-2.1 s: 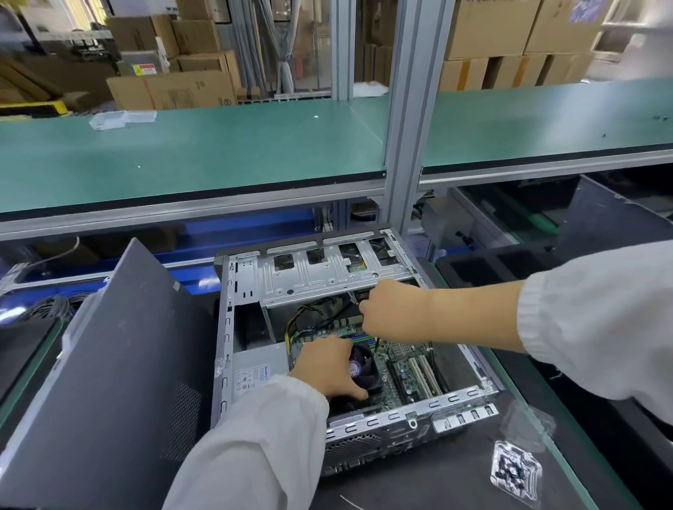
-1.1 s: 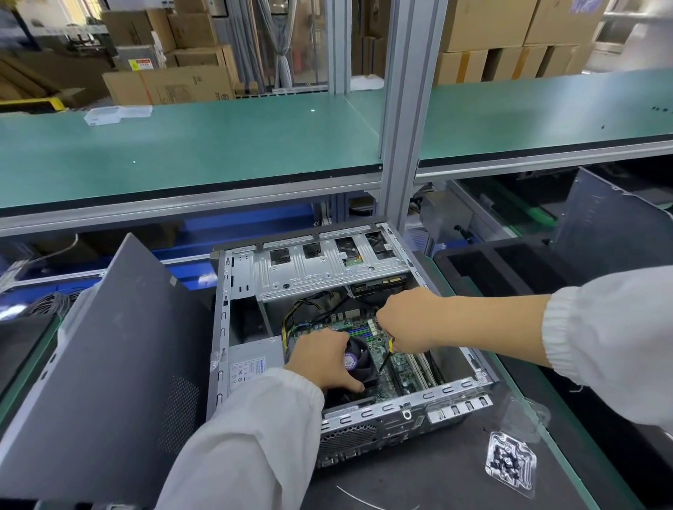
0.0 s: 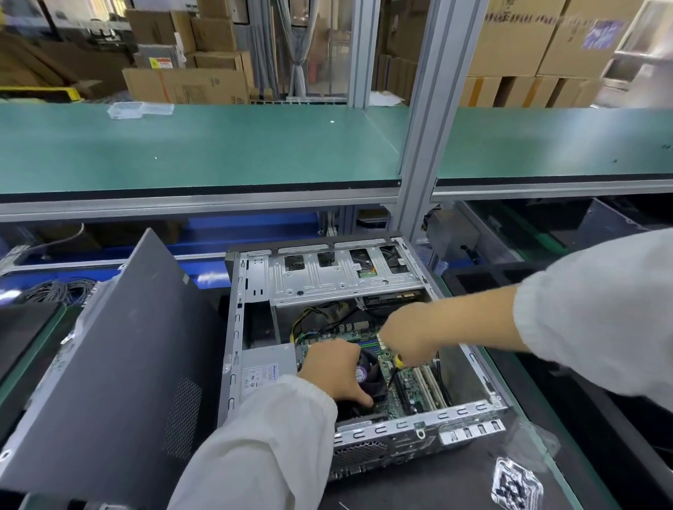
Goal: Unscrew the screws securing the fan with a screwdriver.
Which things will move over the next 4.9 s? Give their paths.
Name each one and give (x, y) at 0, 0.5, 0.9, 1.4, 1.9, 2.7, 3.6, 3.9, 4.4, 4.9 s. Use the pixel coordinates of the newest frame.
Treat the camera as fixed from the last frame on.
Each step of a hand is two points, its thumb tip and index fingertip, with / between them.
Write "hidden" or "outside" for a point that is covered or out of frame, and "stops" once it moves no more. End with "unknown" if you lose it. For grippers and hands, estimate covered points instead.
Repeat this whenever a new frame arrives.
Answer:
yellow and black screwdriver: (400, 362) (394, 366) (406, 358) (399, 359) (396, 358) (401, 360) (397, 366) (394, 383) (391, 374) (394, 376)
right hand: (412, 352)/(422, 354) (402, 355)/(415, 354) (391, 358)/(418, 356) (402, 355)/(417, 341) (403, 349)/(411, 345) (408, 354)/(427, 352) (392, 365)/(419, 356) (411, 347)/(413, 351) (408, 348)/(413, 347) (414, 353)/(424, 355)

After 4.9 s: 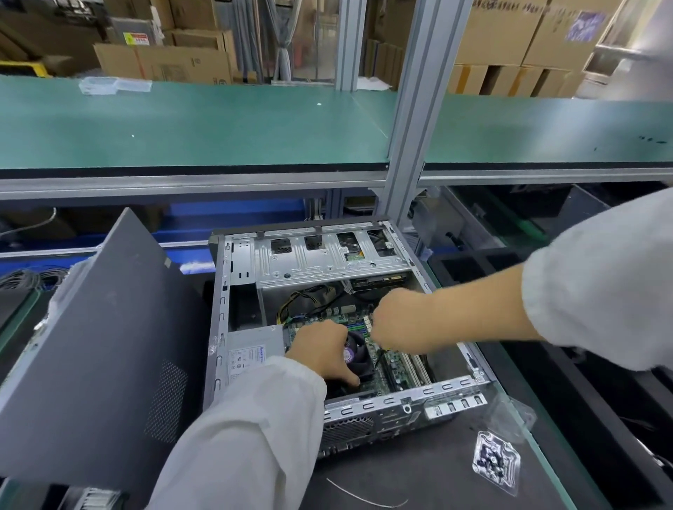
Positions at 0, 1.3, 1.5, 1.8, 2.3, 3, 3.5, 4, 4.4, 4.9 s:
yellow and black screwdriver: (380, 355) (391, 345) (390, 336) (382, 354) (376, 359) (351, 295) (329, 300) (333, 302) (328, 304) (316, 298)
left hand: (357, 379)/(336, 350) (357, 380)/(336, 347) (356, 381)/(333, 348) (357, 379)/(334, 348) (356, 376)/(331, 352) (334, 324)/(331, 314) (298, 341)/(305, 337) (296, 355)/(300, 346) (302, 352)/(304, 349) (307, 261)/(304, 271)
right hand: (400, 332)/(410, 334) (377, 348)/(402, 332) (387, 335)/(404, 336) (386, 336)/(388, 331) (378, 325)/(386, 331) (342, 306)/(355, 293) (313, 297)/(330, 297) (318, 297)/(332, 300) (312, 302)/(326, 302) (294, 312)/(312, 295)

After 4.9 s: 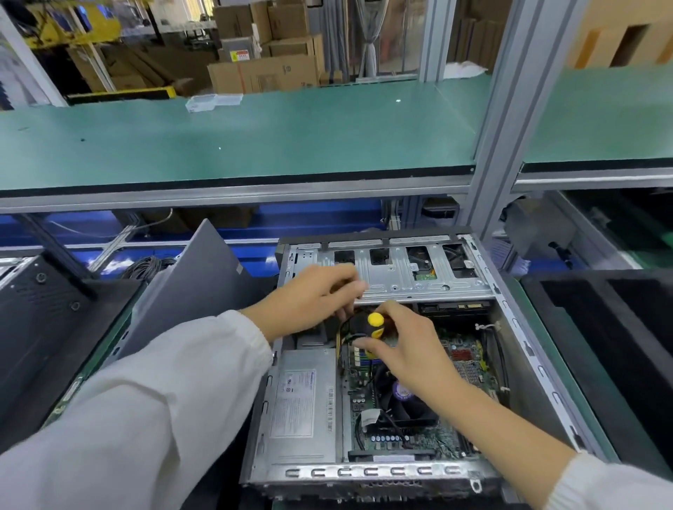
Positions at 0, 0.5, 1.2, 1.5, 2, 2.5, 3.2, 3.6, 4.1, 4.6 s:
yellow and black screwdriver: (375, 327) (372, 347) (371, 348) (359, 344) (371, 346) (363, 344) (364, 345) (362, 335) (368, 342) (352, 339)
left hand: (366, 287)/(363, 296) (336, 345)/(355, 352) (372, 346)/(370, 335) (365, 334)/(348, 329) (374, 341)/(360, 328) (351, 318)/(374, 323) (353, 326)/(373, 324) (373, 326)/(346, 333) (366, 323)/(371, 316) (337, 324)/(355, 321)
right hand: (350, 340)/(371, 323) (349, 365)/(354, 350) (415, 431)/(401, 364) (414, 428)/(399, 357) (416, 430)/(401, 363) (414, 430)/(397, 355) stops

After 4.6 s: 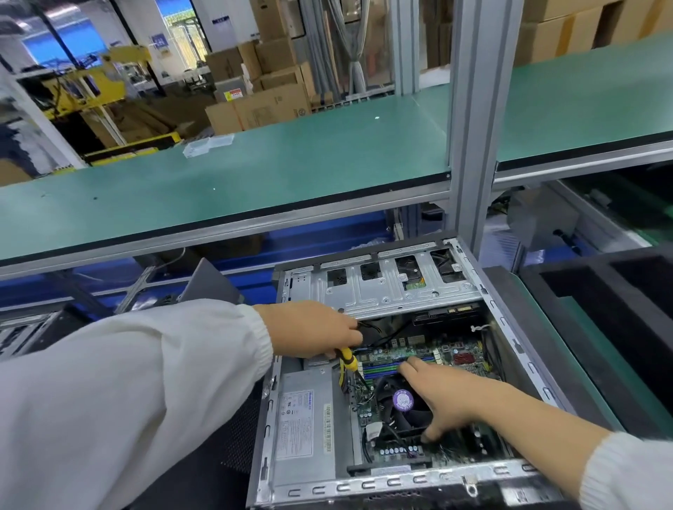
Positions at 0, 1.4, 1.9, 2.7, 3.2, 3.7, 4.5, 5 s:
left hand: (331, 343)/(348, 337) (354, 351)/(361, 340) (364, 351)/(349, 339) (344, 367)/(343, 346) (363, 344)/(331, 358) (348, 350)/(353, 346) (357, 347)/(347, 339) (351, 356)/(354, 348)

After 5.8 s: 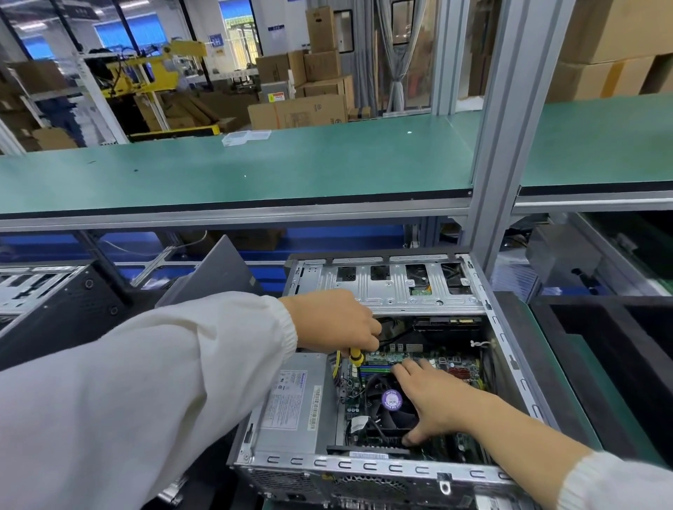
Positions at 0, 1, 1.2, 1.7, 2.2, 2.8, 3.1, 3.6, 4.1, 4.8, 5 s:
left hand: (349, 332)/(365, 340) (343, 335)/(361, 340) (341, 336)/(352, 345) (361, 361)/(347, 339) (366, 323)/(339, 325) (347, 335)/(326, 334) (358, 349)/(352, 327) (348, 323)/(329, 336) (362, 344)/(350, 333) (360, 339)/(353, 331) (367, 339)/(341, 332)
right hand: (399, 438)/(388, 362) (385, 438)/(373, 366) (385, 438)/(373, 367) (385, 436)/(372, 364) (387, 437)/(373, 367) (385, 438)/(372, 367) stops

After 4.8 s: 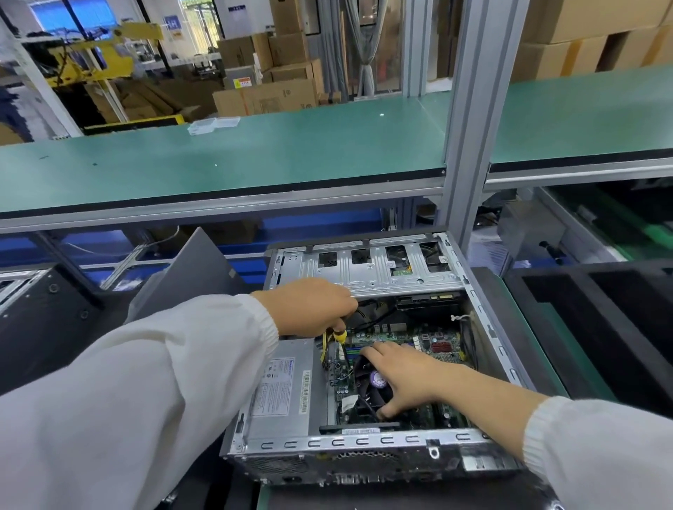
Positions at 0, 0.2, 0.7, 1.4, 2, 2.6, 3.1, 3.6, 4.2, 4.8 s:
left hand: (345, 321)/(337, 313) (352, 319)/(326, 316) (349, 323)/(328, 317) (348, 320)/(327, 308) (343, 318)/(321, 314) (334, 320)/(326, 312) (343, 333)/(334, 328) (352, 331)/(341, 322) (345, 336)/(347, 332) (342, 339)/(340, 324)
right hand: (375, 413)/(358, 346) (373, 411)/(356, 343) (375, 411)/(358, 343) (373, 410)/(359, 340) (373, 411)/(357, 340) (374, 412)/(357, 343) (362, 405)/(357, 337) (303, 293)/(341, 295) (329, 316)/(333, 313) (322, 338)/(327, 313)

